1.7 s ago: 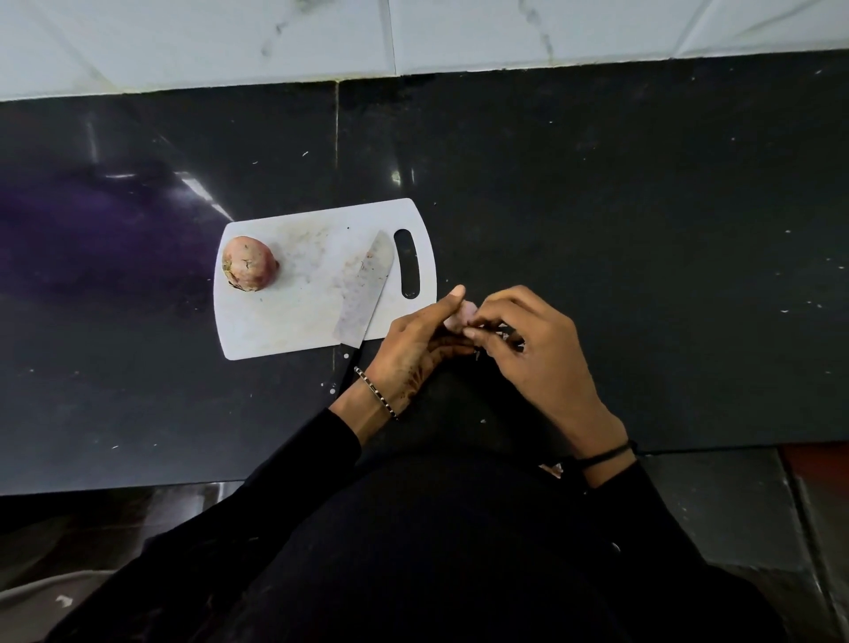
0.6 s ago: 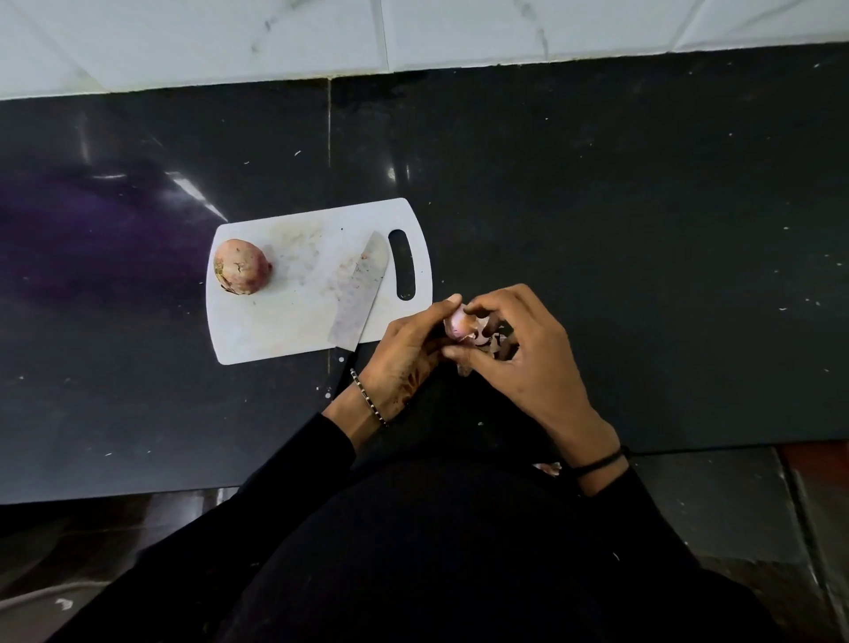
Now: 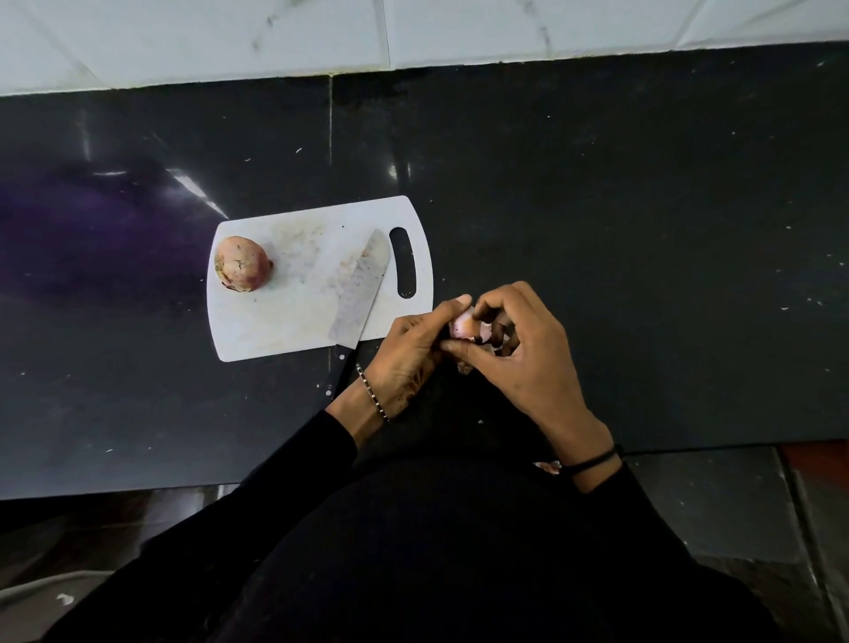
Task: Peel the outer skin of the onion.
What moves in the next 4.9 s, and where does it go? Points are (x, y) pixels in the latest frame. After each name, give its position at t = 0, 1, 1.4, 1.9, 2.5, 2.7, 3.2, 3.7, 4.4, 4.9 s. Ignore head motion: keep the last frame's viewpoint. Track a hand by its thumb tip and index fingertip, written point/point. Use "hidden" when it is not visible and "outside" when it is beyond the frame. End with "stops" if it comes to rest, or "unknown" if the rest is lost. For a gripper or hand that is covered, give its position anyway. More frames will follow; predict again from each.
left hand: (470, 302)/(480, 331) (454, 296)/(467, 324) (456, 296)/(471, 320) (465, 301)/(474, 310) (460, 299)/(472, 319) (454, 292)/(464, 323) (451, 285)/(469, 319) (459, 289)/(475, 336) (460, 294)/(477, 343) (461, 314)/(486, 337)
right hand: (447, 343)/(479, 320) (465, 332)/(470, 320) (465, 348)/(468, 337) (474, 333)/(478, 328) (472, 329)/(468, 320) (470, 339)/(466, 330) (481, 340)/(475, 320) (492, 332)/(484, 325) (493, 354)/(501, 361) (495, 345)/(511, 351)

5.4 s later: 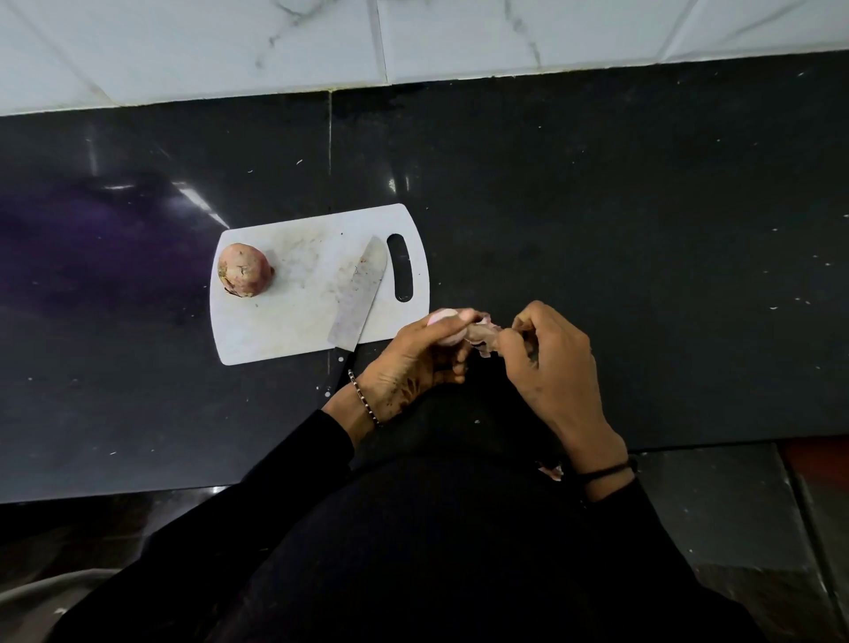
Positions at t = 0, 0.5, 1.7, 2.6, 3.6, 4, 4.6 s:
small pale pink onion: (446, 326) (429, 314) (447, 315) (470, 316) (468, 318) stops
left hand: (475, 312)/(489, 325) (436, 289)/(490, 328) (452, 288)/(484, 319) (460, 304)/(476, 298) (460, 312)/(477, 305) (459, 310)/(476, 313) (450, 302)/(472, 311)
right hand: (507, 330)/(516, 343) (514, 325)/(520, 339) (505, 321)/(511, 313) (457, 343)/(484, 297) (456, 343)/(481, 309) (458, 342)/(483, 333) (473, 330)/(479, 303)

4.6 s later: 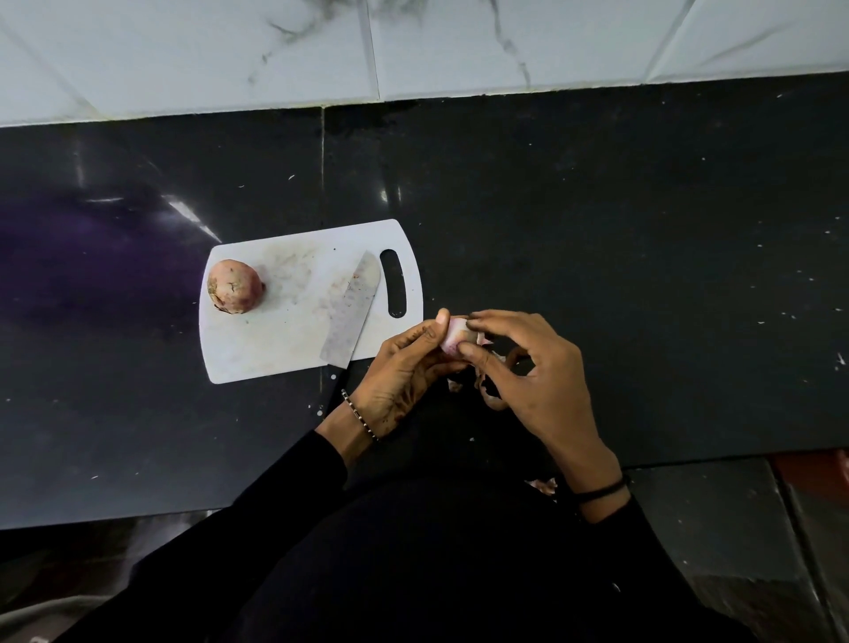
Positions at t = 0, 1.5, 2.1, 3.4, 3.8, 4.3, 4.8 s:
small pale pink onion: (458, 335) (452, 341) (466, 345) (423, 344) (430, 359) (363, 368) (302, 356)
bunch of onion peels: (492, 370) (492, 370) hidden (518, 365) (526, 384) stops
left hand: (444, 319)/(466, 327) (442, 319)/(458, 337) (478, 354)/(471, 356) (424, 318)/(431, 344) (425, 328)/(446, 352) (353, 332)/(391, 361) (290, 319)/(337, 347)
right hand: (468, 348)/(473, 321) (512, 344)/(515, 333) (489, 276)/(445, 272) (513, 362)/(516, 354) (468, 366)/(485, 344) (356, 390)/(371, 339) (304, 381)/(320, 362)

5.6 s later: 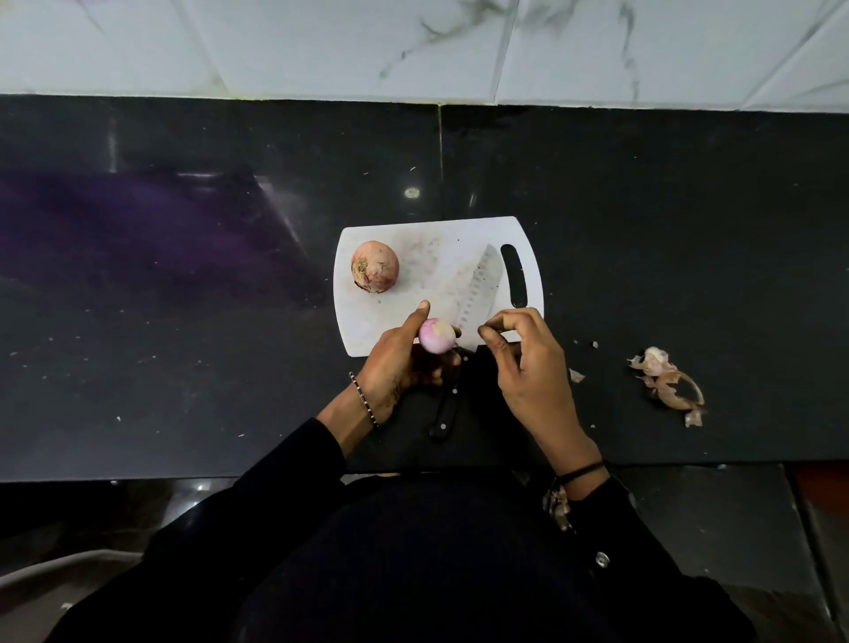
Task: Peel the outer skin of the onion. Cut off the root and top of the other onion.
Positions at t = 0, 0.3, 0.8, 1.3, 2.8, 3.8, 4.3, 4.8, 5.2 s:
small pale pink onion: (436, 335) (448, 328) (439, 292) (403, 240) (358, 238) stops
large red onion: (375, 266) (375, 266) (375, 266) (370, 261) (363, 280) (417, 301) (445, 293) stops
black-handled kitchen knife: (471, 318) (471, 318) (471, 318) (471, 318) (471, 318) (471, 322) (488, 313) (502, 313) (491, 312)
left hand: (430, 302)/(460, 340) (443, 293)/(464, 335) (442, 254)/(442, 286) (392, 260)/(362, 232) (382, 301)/(358, 256) (429, 332)/(420, 275) (455, 327)/(452, 267) (463, 310)/(454, 253) (460, 312)/(447, 258)
right hand: (486, 327)/(486, 328) (505, 329)/(503, 315) (433, 310)/(439, 270) (396, 253)/(403, 225) (383, 260)/(386, 233) (446, 343)/(482, 352) (480, 337)/(488, 338) (500, 327)/(499, 346) (491, 327)/(488, 342)

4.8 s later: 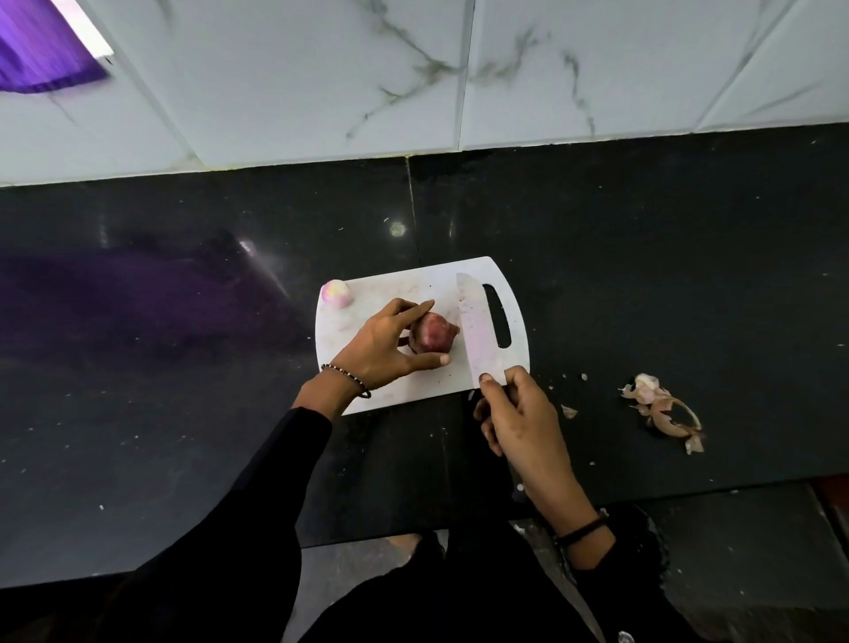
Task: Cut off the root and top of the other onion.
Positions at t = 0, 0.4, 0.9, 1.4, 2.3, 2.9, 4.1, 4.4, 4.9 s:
large red onion: (431, 335) (428, 335) (429, 335) (425, 325) (429, 323) (434, 323) (423, 333) (418, 337) (409, 342)
black-handled kitchen knife: (484, 358) (472, 358) (456, 345) (442, 310) (447, 321) (455, 343) (454, 352) (458, 355) (464, 348)
left hand: (445, 358)/(432, 301) (443, 360)/(425, 306) (442, 354)/(427, 320) (439, 343)/(424, 313) (446, 342)/(423, 320) (448, 342)/(427, 309) (435, 360)/(417, 313) (429, 366)/(414, 312) (411, 373)/(415, 314)
right hand: (483, 373)/(484, 392) (474, 375)/(473, 389) (458, 374)/(464, 377) (441, 339)/(450, 339) (453, 356)/(453, 354) (456, 380)/(459, 383) (460, 388)/(460, 387) (460, 379)/(465, 387) (466, 367)/(469, 390)

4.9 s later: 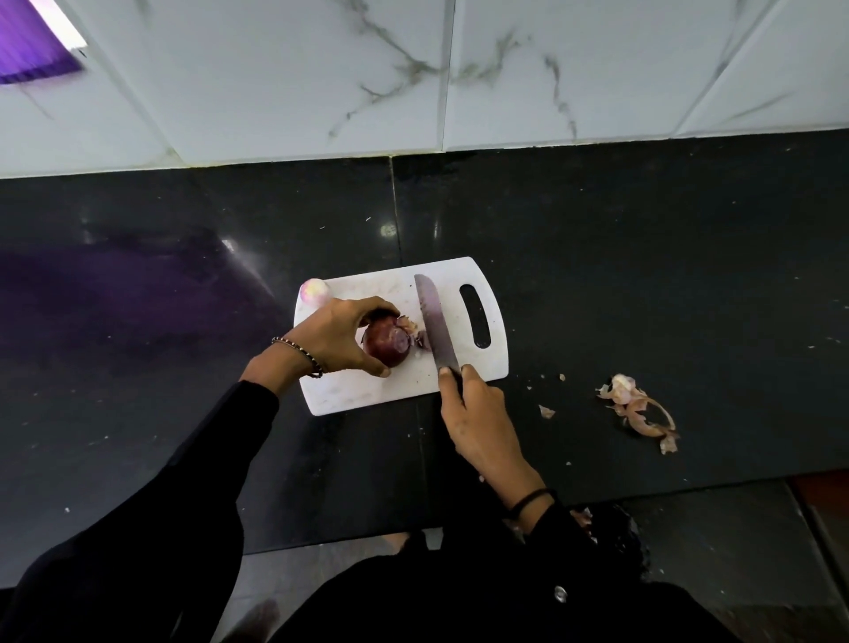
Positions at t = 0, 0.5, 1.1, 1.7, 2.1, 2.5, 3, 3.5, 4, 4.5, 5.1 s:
large red onion: (387, 341) (411, 357) (412, 354) (409, 356) (411, 360) (423, 347) (413, 338) (412, 340) (416, 337) (430, 331) (430, 331)
black-handled kitchen knife: (442, 347) (452, 312) (468, 312) (475, 319) (470, 324) (477, 321) (474, 327) (444, 347) (443, 350) (452, 334) (457, 343)
left hand: (389, 372)/(394, 313) (412, 389)/(419, 329) (415, 386)/(421, 327) (407, 389)/(418, 330) (412, 391)/(426, 328) (427, 380)/(424, 320) (420, 367)/(412, 310) (420, 369)/(414, 313) (426, 366)/(417, 313) (440, 354)/(433, 310) (442, 352)/(432, 311)
right hand: (443, 366)/(447, 390) (417, 335)/(429, 337) (451, 324)/(461, 340) (453, 329)/(464, 353) (453, 338)/(453, 357) (457, 324)/(457, 350) (464, 343)/(461, 362) (445, 370)/(442, 382) (440, 386)/(442, 388) (449, 367)/(459, 354) (457, 370)/(458, 371)

